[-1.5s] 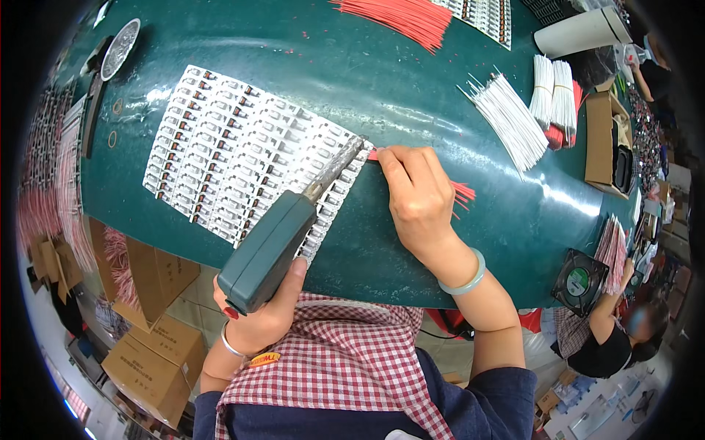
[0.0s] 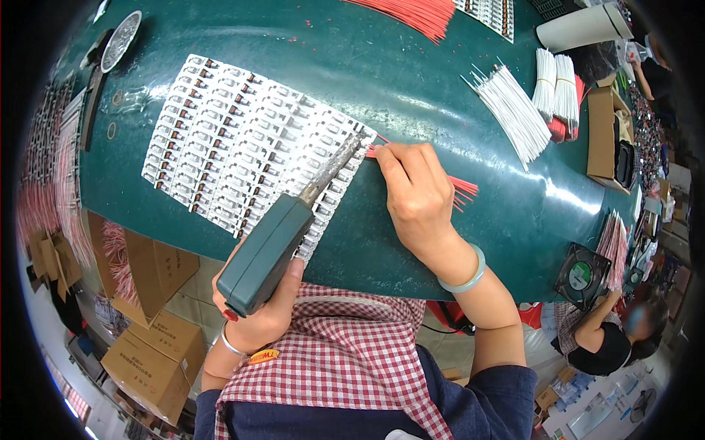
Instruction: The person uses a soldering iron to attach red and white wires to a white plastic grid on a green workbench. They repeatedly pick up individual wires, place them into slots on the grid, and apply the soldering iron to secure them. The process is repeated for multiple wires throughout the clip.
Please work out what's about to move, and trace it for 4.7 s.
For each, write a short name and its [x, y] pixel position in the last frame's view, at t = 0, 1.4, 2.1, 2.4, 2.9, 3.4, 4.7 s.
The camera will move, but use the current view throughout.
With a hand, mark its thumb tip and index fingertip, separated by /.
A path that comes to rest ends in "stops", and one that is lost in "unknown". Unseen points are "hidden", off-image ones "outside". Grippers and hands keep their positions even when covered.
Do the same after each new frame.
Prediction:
dark green soldering gun: [274, 243] [275, 250] [280, 256] [284, 254] [271, 264] [276, 266] [277, 275]
small bunch of red wires: [425, 176] [421, 186] [414, 193] [413, 194] [414, 193] [408, 201] [403, 209]
left hand: [294, 265]/[282, 243] [293, 270]/[283, 252] [294, 276]/[284, 262] [296, 276]/[286, 261] [289, 281]/[279, 264] [288, 285]/[280, 269] [287, 292]/[279, 276]
right hand: [388, 169]/[385, 150] [383, 177]/[382, 163] [377, 186]/[375, 169] [378, 188]/[375, 171] [379, 188]/[375, 170] [374, 195]/[372, 180] [365, 203]/[364, 189]

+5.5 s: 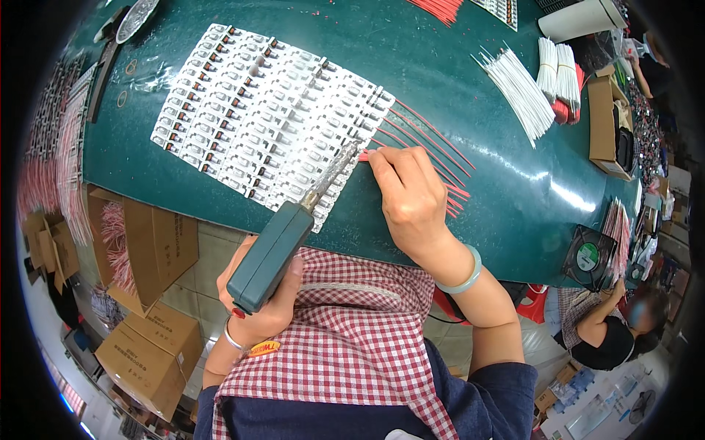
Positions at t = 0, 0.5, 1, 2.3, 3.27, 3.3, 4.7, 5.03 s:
dark green soldering gun: [279, 245] [281, 251] [286, 251] [282, 259] [276, 267] [276, 268] [276, 274] [270, 279]
small bunch of red wires: [418, 176] [415, 179] [413, 180] [409, 187] [403, 193] [403, 193] [399, 199] [398, 199]
left hand: [294, 264]/[286, 247] [292, 269]/[284, 251] [293, 270]/[287, 257] [292, 277]/[284, 265] [287, 284]/[278, 269] [287, 284]/[279, 269] [285, 290]/[277, 277] [283, 291]/[274, 280]
right hand: [385, 172]/[376, 152] [377, 180]/[376, 162] [378, 180]/[372, 162] [374, 189]/[364, 172] [370, 197]/[362, 182] [370, 197]/[361, 182] [361, 206]/[353, 191] [357, 208]/[354, 192]

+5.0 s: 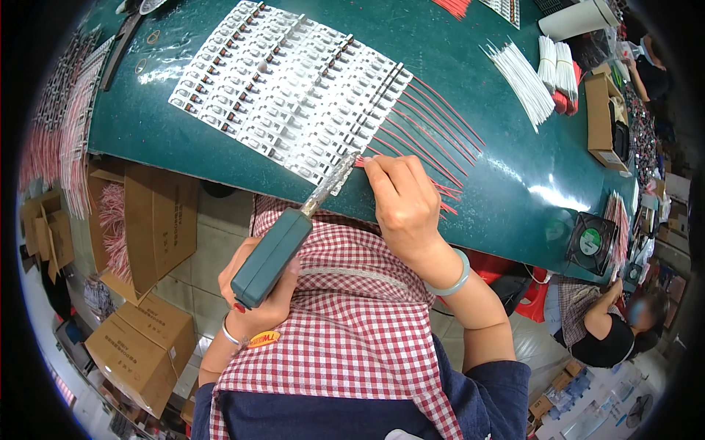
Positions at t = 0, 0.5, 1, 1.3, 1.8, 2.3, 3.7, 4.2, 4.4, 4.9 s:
dark green soldering gun: [280, 249] [274, 254] [282, 252] [282, 252] [272, 258] [272, 260] [270, 266] [267, 268] [269, 268] [253, 270]
left hand: [293, 262]/[284, 249] [287, 268]/[278, 251] [291, 267]/[283, 255] [291, 266]/[282, 256] [286, 272]/[276, 256] [283, 274]/[276, 261] [279, 280]/[272, 266] [277, 279]/[271, 268] [278, 281]/[271, 269] [274, 285]/[264, 271]
right hand: [373, 178]/[372, 160] [376, 182]/[370, 167] [374, 182]/[367, 167] [373, 182]/[367, 167] [372, 186]/[370, 168] [365, 199]/[364, 179] [363, 203]/[357, 185] [361, 203]/[356, 187] stops

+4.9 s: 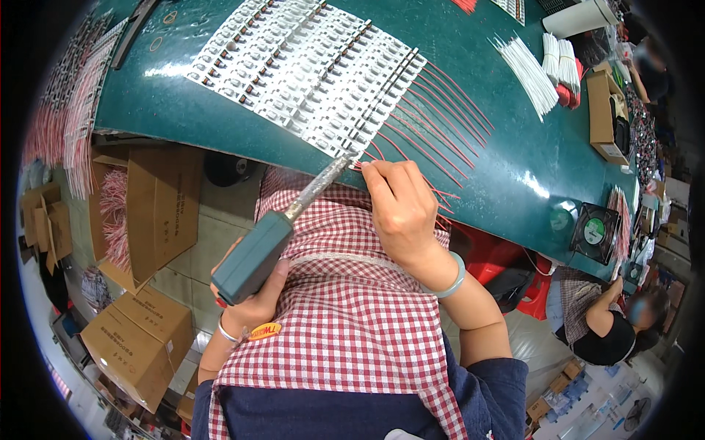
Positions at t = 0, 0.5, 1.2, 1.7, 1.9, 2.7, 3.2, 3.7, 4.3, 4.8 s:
dark green soldering gun: [261, 249] [229, 215] [225, 176] [229, 178] [225, 185] [214, 210] [253, 248] [277, 254] [267, 258] [277, 250]
small bunch of red wires: [416, 155] [426, 134] stops
small bunch of white wires: hidden hidden hidden [528, 78] [534, 76] [502, 102] [407, 188] [406, 190] [407, 190] [411, 179]
left hand: [282, 265]/[274, 249] [260, 233]/[242, 204] [257, 196]/[240, 168] [260, 199]/[246, 172] [259, 207]/[240, 175] [249, 239]/[228, 201] [278, 266]/[264, 244] [287, 266]/[278, 253] [281, 271]/[272, 258] [288, 260]/[279, 246]
right hand: [370, 182]/[371, 165] [416, 113]/[411, 93] [500, 60]/[503, 50] [516, 71]/[515, 67] [523, 65]/[521, 60] [477, 99]/[471, 90] [380, 186]/[371, 173] [379, 196]/[371, 171] [380, 195]/[372, 171] [381, 185]/[378, 161]

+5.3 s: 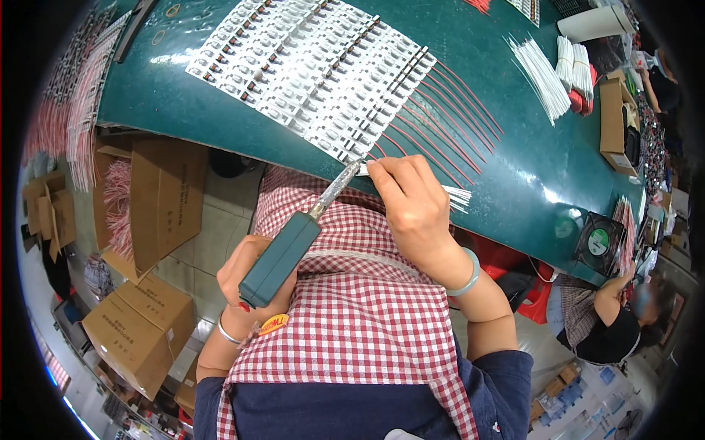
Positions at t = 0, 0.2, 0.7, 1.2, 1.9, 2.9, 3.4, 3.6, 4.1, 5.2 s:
dark green soldering gun: [287, 250] [282, 251] [279, 247] [288, 241] [284, 244] [283, 246] [297, 235] [300, 235] [286, 238] [290, 233]
small bunch of white wires: [415, 184] [414, 184] [419, 180] [420, 178] [420, 179] [421, 178] [426, 172] [427, 171] [425, 172] [430, 165]
left hand: [291, 260]/[284, 251] [288, 262]/[281, 251] [291, 257]/[281, 243] [299, 252]/[292, 235] [295, 253]/[287, 237] [297, 251]/[286, 237] [306, 247]/[297, 225] [307, 245]/[297, 227] [301, 244]/[292, 228] [305, 238]/[297, 225]
right hand: [380, 187]/[376, 163] [379, 187]/[375, 164] [389, 178]/[382, 159] [388, 181]/[385, 155] [388, 182]/[385, 156] [390, 182]/[387, 154] [394, 175]/[391, 148] [392, 173]/[390, 148] [393, 173]/[391, 148] [397, 164]/[397, 139]

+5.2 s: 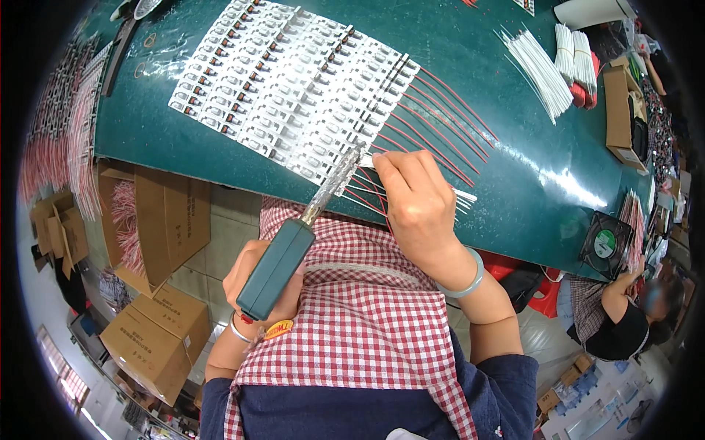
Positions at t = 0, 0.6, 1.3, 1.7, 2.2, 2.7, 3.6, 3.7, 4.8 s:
dark green soldering gun: [283, 257] [293, 244] [286, 248] [293, 240] [303, 238] [288, 237] [290, 233] [291, 232] [301, 224]
small bunch of white wires: [419, 180] [426, 170] [425, 171] [433, 159] [431, 159] [433, 156] [435, 149] [435, 149] [441, 141]
left hand: [298, 260]/[289, 250] [303, 254]/[296, 238] [300, 252]/[293, 241] [304, 247]/[299, 231] [305, 247]/[299, 231] [303, 243]/[298, 227] [307, 236]/[302, 221] [306, 236]/[302, 221] [310, 234]/[307, 212]
right hand: [385, 181]/[382, 157] [397, 168]/[388, 148] [394, 170]/[386, 148] [403, 164]/[396, 137] [397, 165]/[394, 138] [402, 161]/[397, 136] [402, 154]/[400, 130] [402, 154]/[400, 130] [407, 146]/[406, 121]

